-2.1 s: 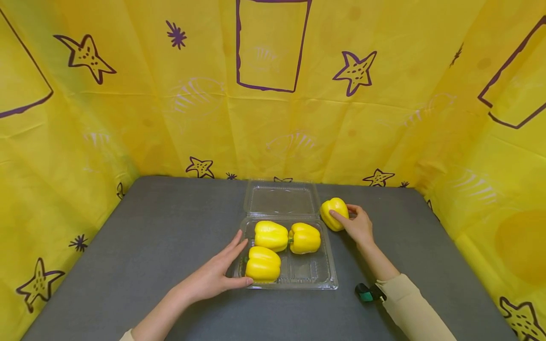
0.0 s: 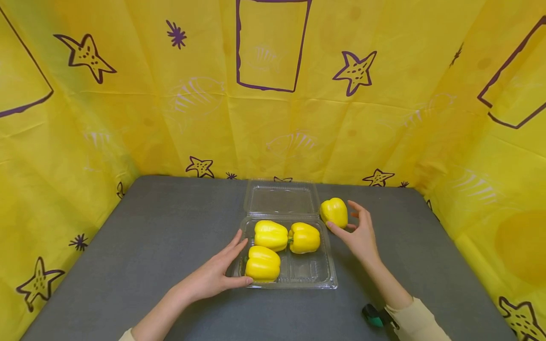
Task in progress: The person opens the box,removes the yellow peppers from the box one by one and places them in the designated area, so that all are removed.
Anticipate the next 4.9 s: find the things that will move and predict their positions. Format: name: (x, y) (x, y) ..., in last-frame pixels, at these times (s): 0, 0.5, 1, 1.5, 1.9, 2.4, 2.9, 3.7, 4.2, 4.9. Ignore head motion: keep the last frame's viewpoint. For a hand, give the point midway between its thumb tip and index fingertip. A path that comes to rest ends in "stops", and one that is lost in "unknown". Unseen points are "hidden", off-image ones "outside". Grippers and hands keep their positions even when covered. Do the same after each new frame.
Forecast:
right hand: (336, 214) (322, 223) (315, 229) (308, 232) (304, 237) (299, 240) (299, 241) stops

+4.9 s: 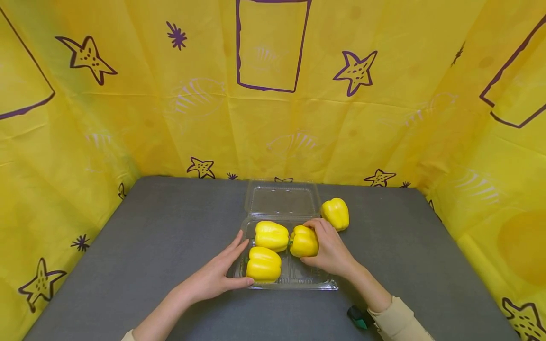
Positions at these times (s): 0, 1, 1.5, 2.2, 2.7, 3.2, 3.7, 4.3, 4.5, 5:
yellow bell pepper: (305, 242) (308, 238) (311, 237) (316, 234) (321, 231) (330, 227) (338, 224) (349, 221) (352, 221) (358, 221)
right hand: (300, 245) (304, 241) (306, 239) (314, 236) (320, 231) (329, 226) (337, 224) (349, 220) (352, 219) (359, 216)

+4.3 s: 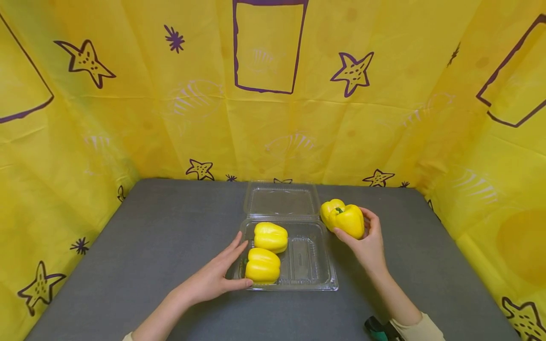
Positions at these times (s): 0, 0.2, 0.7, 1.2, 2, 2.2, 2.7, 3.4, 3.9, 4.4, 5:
yellow bell pepper: (347, 222) (351, 221) (357, 221) (364, 219) (367, 215) (367, 214) (365, 214) (363, 214) stops
right hand: (347, 220) (351, 219) (358, 217) (366, 213) (370, 210) (370, 209) (367, 209) (363, 211) stops

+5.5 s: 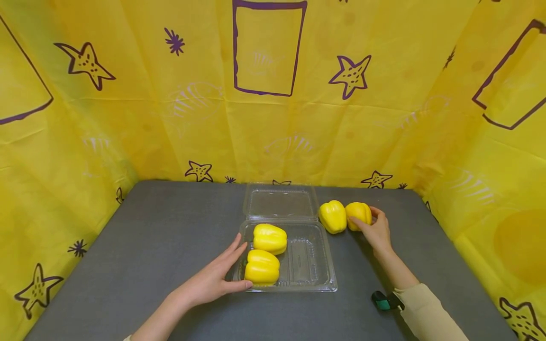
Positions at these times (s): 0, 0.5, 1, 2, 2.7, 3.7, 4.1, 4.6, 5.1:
right hand: (362, 214) (363, 215) (365, 215) (353, 213) (335, 218) (314, 225) (306, 227) (298, 231) (291, 232)

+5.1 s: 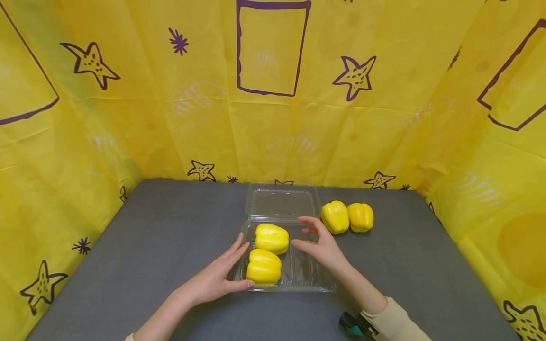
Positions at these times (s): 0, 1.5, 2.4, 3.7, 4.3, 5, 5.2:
right hand: (293, 232) (279, 240) (275, 241) stops

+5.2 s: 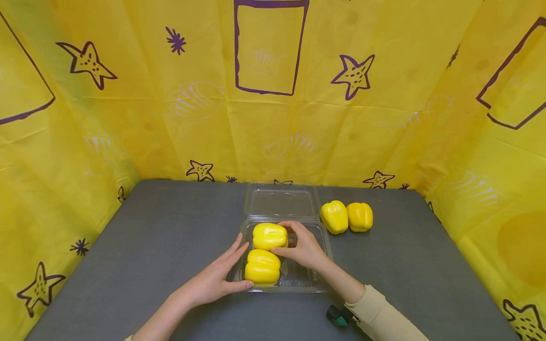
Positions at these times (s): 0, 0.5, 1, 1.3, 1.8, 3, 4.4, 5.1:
yellow bell pepper: (270, 237) (271, 237) (271, 236) (272, 236) (274, 235) (281, 232) (304, 226) (322, 221)
right hand: (272, 239) (272, 238) (272, 238) (273, 238) (275, 236) (284, 232) (307, 228) (325, 224)

